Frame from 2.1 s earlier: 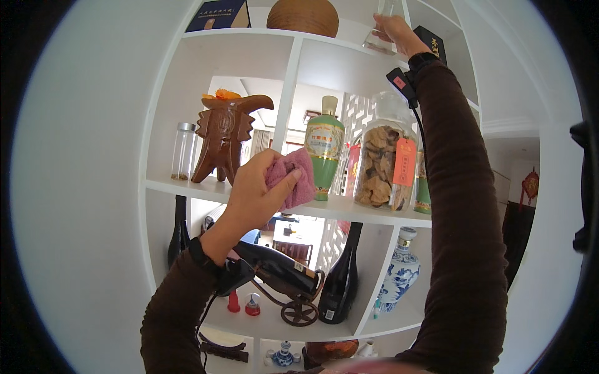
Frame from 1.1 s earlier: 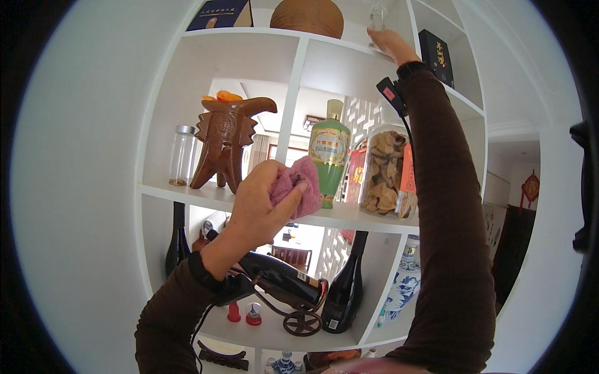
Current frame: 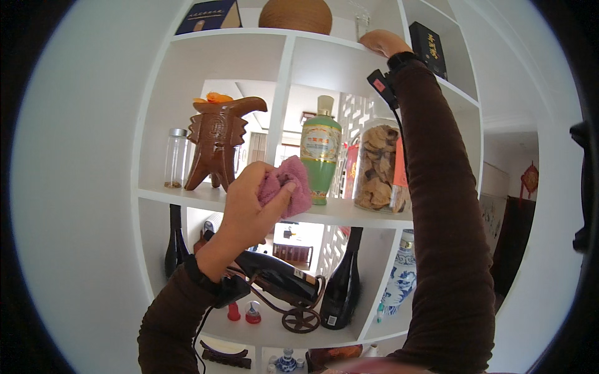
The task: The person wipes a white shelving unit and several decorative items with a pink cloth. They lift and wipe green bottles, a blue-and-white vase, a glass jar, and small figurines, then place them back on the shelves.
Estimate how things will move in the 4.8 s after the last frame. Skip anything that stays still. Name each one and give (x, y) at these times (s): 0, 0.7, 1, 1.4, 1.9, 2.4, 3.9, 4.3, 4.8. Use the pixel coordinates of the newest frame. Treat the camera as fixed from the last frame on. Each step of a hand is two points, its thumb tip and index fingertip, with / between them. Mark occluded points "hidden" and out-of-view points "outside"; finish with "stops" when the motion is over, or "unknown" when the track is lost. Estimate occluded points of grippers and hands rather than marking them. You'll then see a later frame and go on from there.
pink cloth: (287, 186) (284, 185) (279, 188) (276, 189) (278, 183) (380, 160) (427, 62) (437, 68) (450, 76)
left hand: (291, 187)/(275, 182) (290, 178)/(275, 176) (284, 178)/(272, 176) (281, 179)/(271, 178) (282, 172)/(273, 173) (344, 94)/(390, 139) (309, 212)/(297, 160) (306, 216)/(297, 165) (307, 212)/(292, 169)
right hand: (357, 39)/(366, 42) (440, 63)/(452, 73) (428, 63)/(439, 71) (415, 61)/(431, 63) (427, 65)/(432, 60) (362, 170)/(381, 121) (418, 61)/(418, 64) (419, 62)/(422, 67) (430, 65)/(424, 67)

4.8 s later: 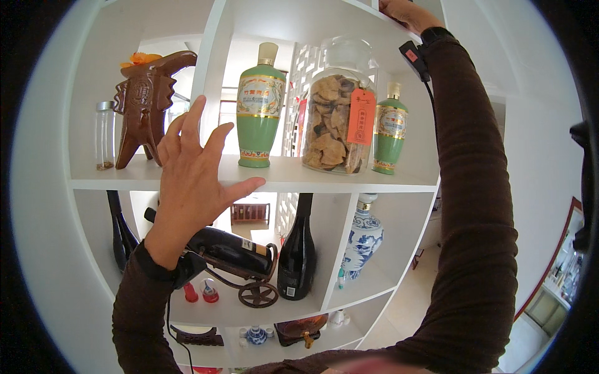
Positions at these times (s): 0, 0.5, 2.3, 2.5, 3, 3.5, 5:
pink cloth: (420, 32) (431, 41) (461, 111) (433, 179) (379, 256) (390, 275) (446, 351)
left hand: (248, 179)/(225, 130) (243, 180)/(225, 130) (246, 172)/(223, 133) (246, 167)/(229, 124) (366, 254)/(359, 232) (400, 239)/(397, 231) (414, 148)/(377, 132)
right hand: (397, 20)/(390, 21) (436, 39)/(429, 41) (479, 102)/(468, 98) (453, 169)/(446, 165) (400, 245)/(394, 237) (430, 266)/(401, 248) (460, 356)/(454, 338)

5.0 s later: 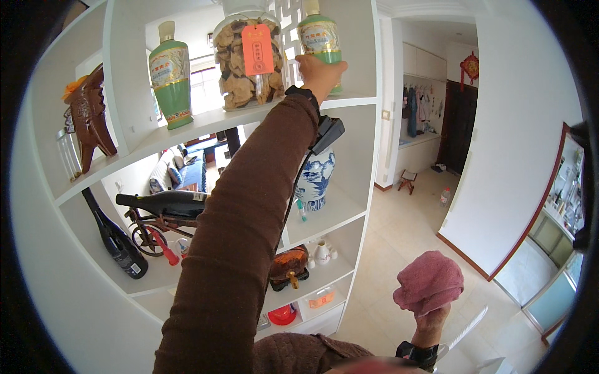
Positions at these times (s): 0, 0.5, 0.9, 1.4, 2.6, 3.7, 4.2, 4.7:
pink cloth: (429, 282) (457, 205) (415, 165) (366, 172) (358, 196) (333, 89) (325, 86) (315, 89)
green liquor bottle with gold cap: (320, 45) (354, 69) (369, 182) (367, 243) (336, 257) (188, 281) (185, 309) (193, 303)
left hand: (346, 65)/(306, 59) (369, 118)/(327, 83) (364, 231)/(342, 180) (327, 284)/(388, 270) (338, 296)/(320, 254) (229, 302)/(200, 285) (217, 323)/(175, 303) (220, 322)/(182, 304)
right hand: (445, 289)/(436, 267) (472, 221)/(458, 193) (402, 160)/(398, 146) (400, 175)/(367, 170) (356, 202)/(353, 192) (325, 90)/(329, 81) (309, 91)/(309, 89) (312, 94)/(297, 96)

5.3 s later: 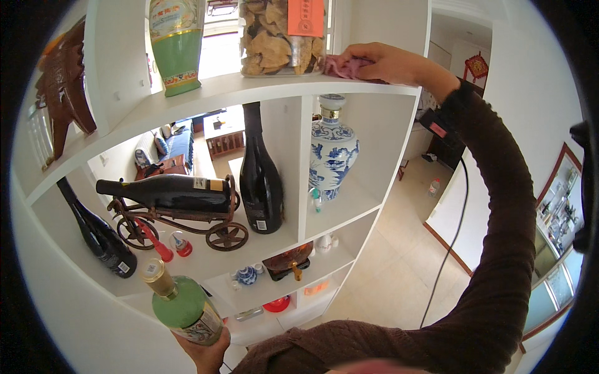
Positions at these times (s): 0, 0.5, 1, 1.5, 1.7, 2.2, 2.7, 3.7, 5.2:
pink cloth: (348, 67) (382, 59) (354, 69) (366, 94) (392, 188) (431, 286) (435, 314) (428, 308) (412, 309)
green liquor bottle with gold cap: (186, 310) (179, 314) (177, 322) (178, 303) (165, 250) (417, 13) (376, 19) (353, 24) (372, 27)
left hand: (221, 329)/(175, 308) (216, 337)/(169, 314) (217, 344)/(169, 325) (227, 341)/(177, 305) (231, 324)/(187, 259) (427, 26)/(395, 6) (392, 44)/(350, 27) (366, 57)/(320, 36) (404, 67)/(363, 18)
right hand: (355, 74)/(338, 64) (387, 58)/(373, 52) (365, 70)/(356, 66) (369, 65)/(359, 75) (408, 147)/(398, 164) (449, 265)/(441, 275) (451, 303)/(445, 308) (442, 296)/(437, 302) (426, 292)/(422, 299)

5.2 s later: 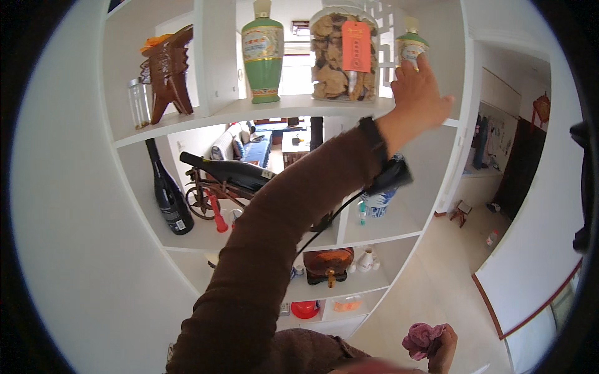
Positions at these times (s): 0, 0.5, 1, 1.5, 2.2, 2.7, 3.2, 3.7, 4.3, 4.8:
pink cloth: (422, 340) (403, 320) (402, 312) (416, 303) (439, 223) (365, 208) (339, 187) (343, 205) (409, 203) (358, 273)
green liquor bottle with gold cap: (263, 53) (263, 53) (264, 51) (263, 42) (310, 172) (326, 218) (337, 265) (336, 270) (338, 266) (315, 237)
left hand: (444, 100)/(409, 55) (292, 71)/(243, 65) (287, 59)/(274, 60) (285, 47)/(271, 49) (337, 216)/(300, 166) (340, 259)/(308, 205) (316, 301)/(343, 257) (296, 289)/(346, 272) (342, 301)/(340, 256) (333, 279)/(308, 234)
right hand: (441, 327)/(435, 334) (421, 306)/(417, 314) (426, 300)/(410, 292) (446, 300)/(435, 283) (443, 260)/(439, 205) (366, 203)/(399, 175) (353, 211)/(349, 184) (372, 217)/(370, 189) (421, 192)/(395, 177) (373, 244)/(355, 228)

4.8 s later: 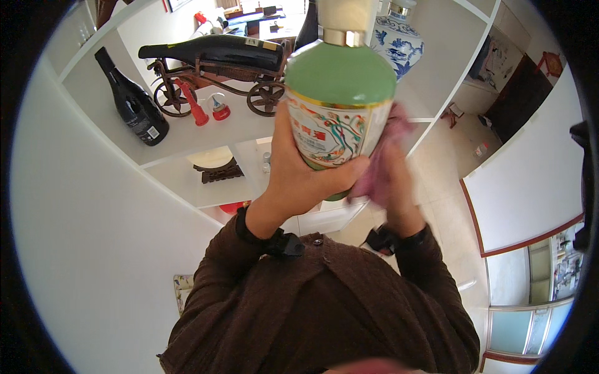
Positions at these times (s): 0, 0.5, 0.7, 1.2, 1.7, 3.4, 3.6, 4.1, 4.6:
pink cloth: (382, 159) (362, 132) outside outside outside outside outside outside outside
green liquor bottle with gold cap: (337, 105) (231, 125) (194, 149) (157, 185) (157, 193) (171, 194) (178, 186) (125, 162) hidden
left hand: (358, 166)/(317, 106) (278, 170)/(230, 120) (247, 194)/(201, 143) (197, 207)/(148, 187) (185, 208)/(143, 196) (196, 210)/(156, 195) (199, 207)/(162, 188) (145, 203)/(130, 157) unknown
right hand: (403, 123)/(375, 101) (371, 116)/(354, 106) outside outside outside outside outside outside outside

